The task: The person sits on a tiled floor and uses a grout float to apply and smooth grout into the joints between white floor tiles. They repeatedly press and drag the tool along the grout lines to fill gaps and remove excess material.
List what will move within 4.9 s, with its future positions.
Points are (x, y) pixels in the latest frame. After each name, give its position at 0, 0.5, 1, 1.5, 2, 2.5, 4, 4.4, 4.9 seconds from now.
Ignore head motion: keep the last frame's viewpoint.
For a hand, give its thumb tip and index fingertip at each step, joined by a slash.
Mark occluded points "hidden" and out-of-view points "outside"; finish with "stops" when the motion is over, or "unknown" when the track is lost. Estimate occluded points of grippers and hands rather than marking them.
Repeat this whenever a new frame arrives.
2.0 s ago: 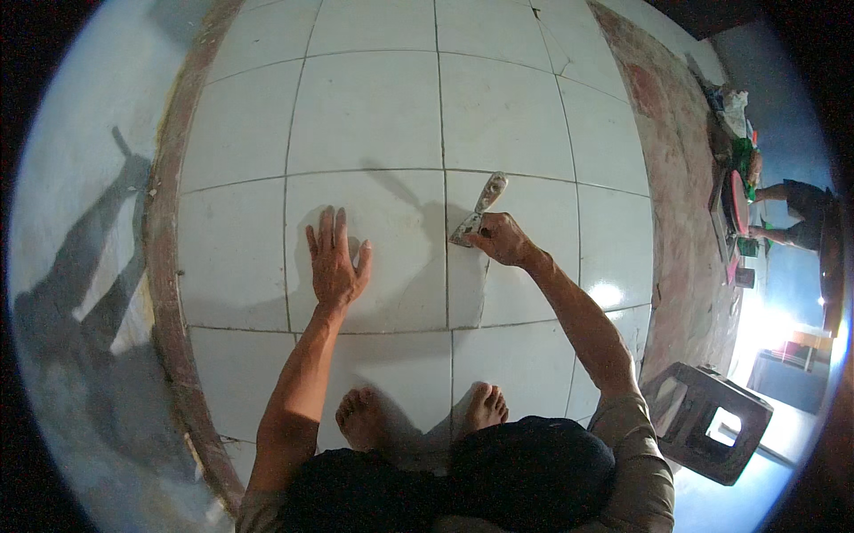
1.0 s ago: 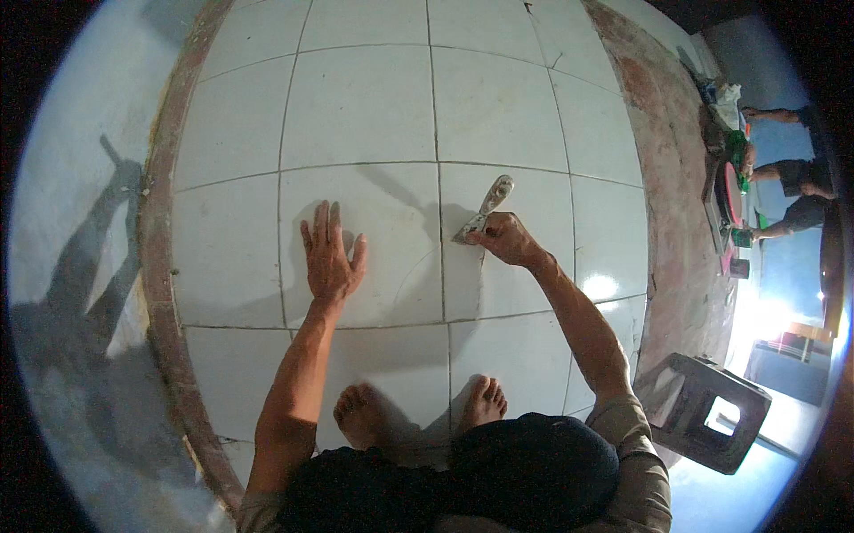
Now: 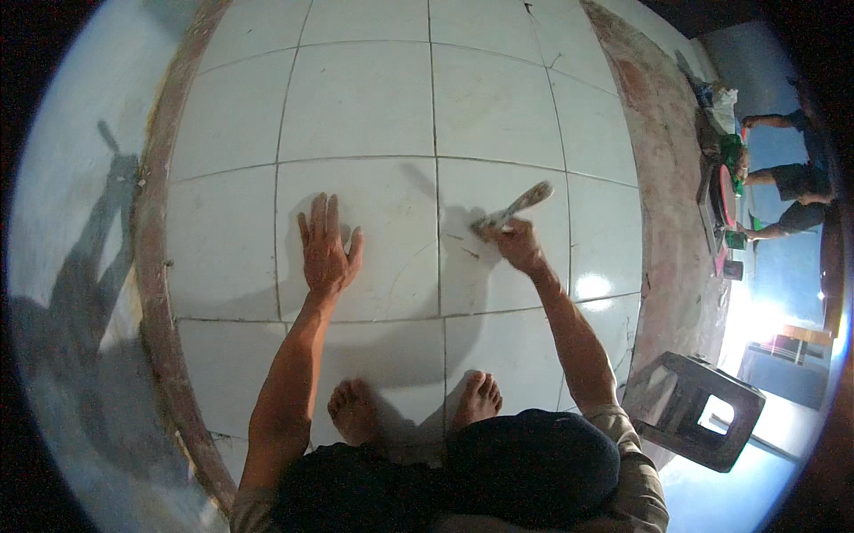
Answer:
grout-stained putty knife: (510, 212) (486, 192) (479, 189) (502, 202) (519, 235) (509, 260) (498, 312) (504, 306) (504, 290)
right hand: (486, 230)/(485, 226) (465, 216)/(464, 216) (457, 216)/(461, 218) (475, 228)/(473, 226) (489, 255)/(490, 250) (492, 273)/(490, 268) (470, 306)/(467, 315) (473, 303)/(471, 310) (474, 290)/(472, 305)

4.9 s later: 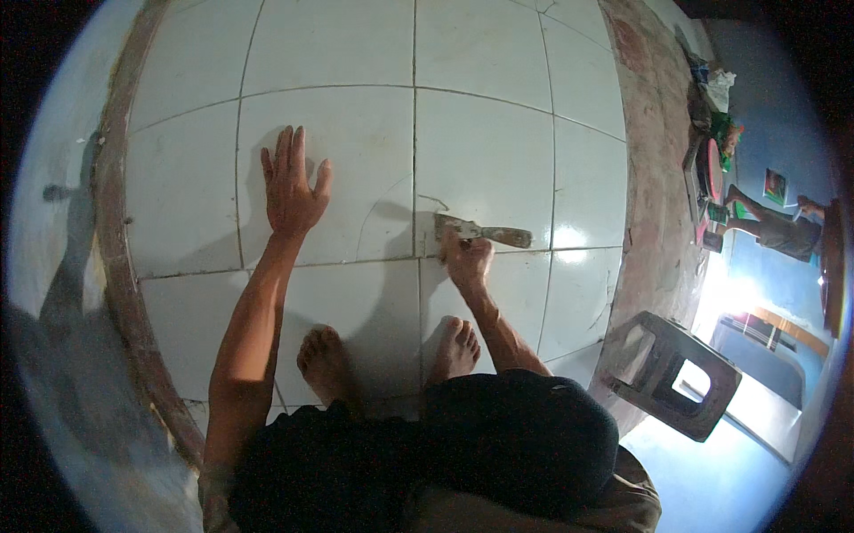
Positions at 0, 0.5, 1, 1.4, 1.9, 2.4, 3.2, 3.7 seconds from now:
grout-stained putty knife: (480, 232) (473, 213) (477, 187) (470, 178) (458, 229) (479, 246) (486, 243) (455, 254)
right hand: (449, 232)/(446, 247) (442, 216)/(445, 230) (438, 191)/(440, 197) (435, 195)/(439, 198) (431, 234)/(434, 236) (444, 245)/(446, 257) (444, 244)/(445, 259) (424, 253)/(431, 274)

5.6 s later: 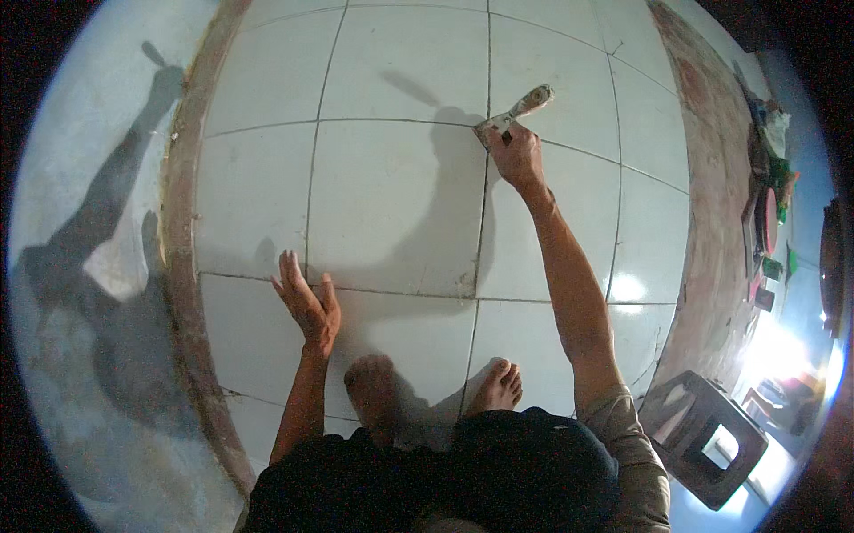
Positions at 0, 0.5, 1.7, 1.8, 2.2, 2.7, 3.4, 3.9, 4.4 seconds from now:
grout-stained putty knife: (512, 115) (477, 162) (479, 169) (480, 159) (478, 155) (463, 160) (440, 216) (476, 202) (486, 227)
right hand: (484, 129)/(490, 135) (458, 173)/(463, 171) (456, 175)/(466, 180) (455, 170)/(465, 176) (453, 177)/(466, 184) (443, 181)/(458, 188) (423, 239)/(437, 236) (448, 235)/(462, 240) (466, 248)/(475, 250)

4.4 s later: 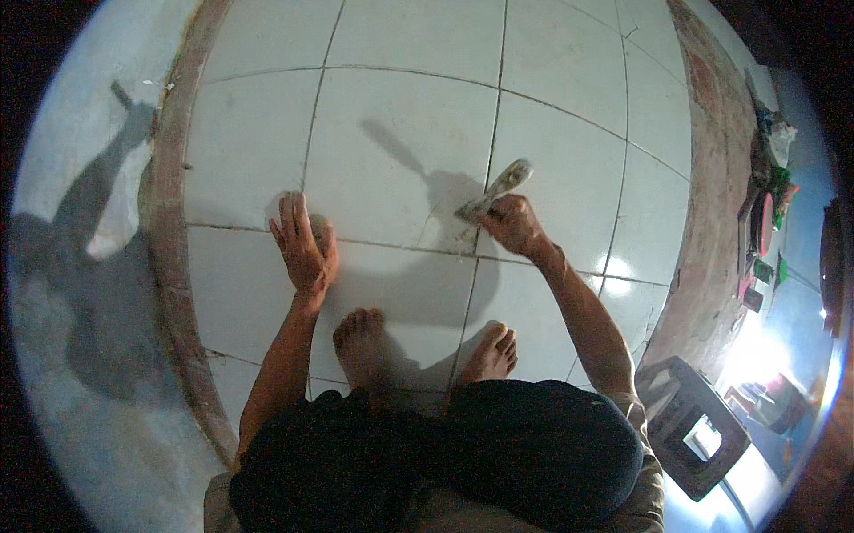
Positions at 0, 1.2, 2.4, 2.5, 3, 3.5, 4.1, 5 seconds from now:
grout-stained putty knife: (492, 193) (477, 227) (462, 212) (451, 228) (481, 207) (511, 185) (509, 174) (507, 186)
right hand: (471, 212)/(479, 216) (464, 237)/(468, 240) (434, 239)/(456, 246) (436, 235)/(457, 243) (451, 218)/(468, 235) (477, 197)/(483, 213) (482, 187)/(496, 198) (475, 212)/(485, 222)

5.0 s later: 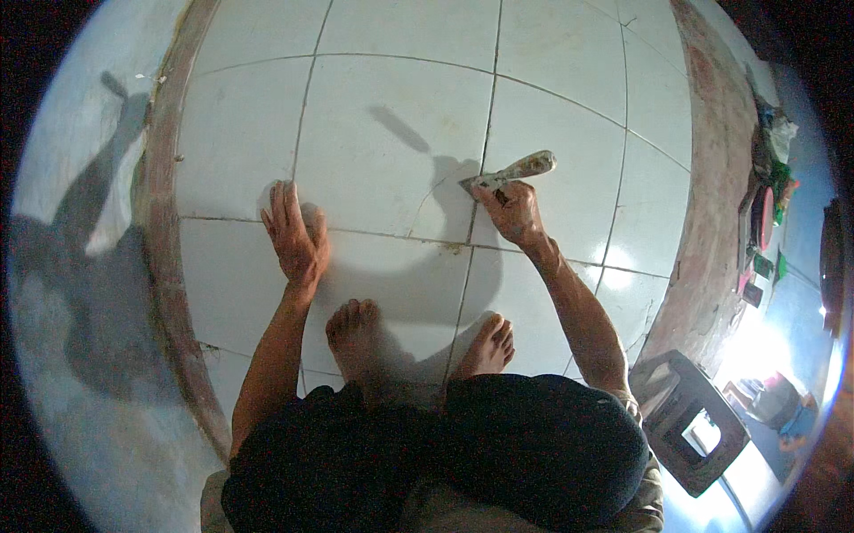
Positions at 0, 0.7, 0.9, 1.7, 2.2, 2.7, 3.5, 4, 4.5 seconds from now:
grout-stained putty knife: (506, 175) (518, 113) (465, 162) (452, 197) (478, 198) (453, 157) (384, 235) (432, 263) (432, 265)
right hand: (473, 201)/(483, 211) (482, 131)/(493, 144) (448, 167)/(467, 178) (418, 210)/(435, 228) (440, 208)/(453, 214) (427, 216)/(437, 213) (388, 249)/(408, 229) (420, 264)/(436, 230) (424, 264)/(421, 237)

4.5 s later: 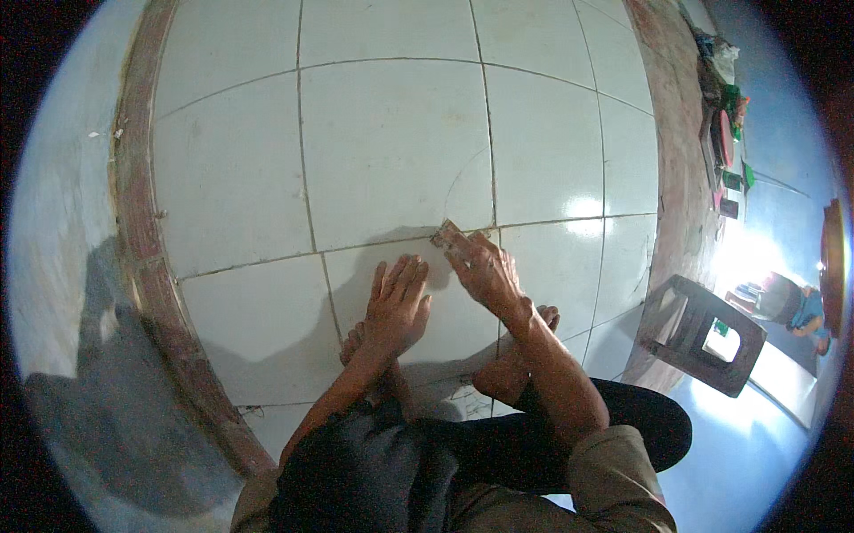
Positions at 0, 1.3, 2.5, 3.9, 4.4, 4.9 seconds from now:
grout-stained putty knife: (462, 253) (450, 255) (440, 267) (436, 244) (434, 248) (431, 228)
left hand: (424, 297)/(422, 266) (426, 274)/(428, 234) (420, 289)/(425, 244) (434, 281)/(422, 220) (440, 285)/(421, 226) (433, 272)/(417, 200)
right hand: (454, 254)/(445, 230) (441, 238)/(436, 212) (436, 240)/(436, 237) (429, 218)/(431, 217) (430, 217)/(431, 214) (429, 210)/(430, 194)

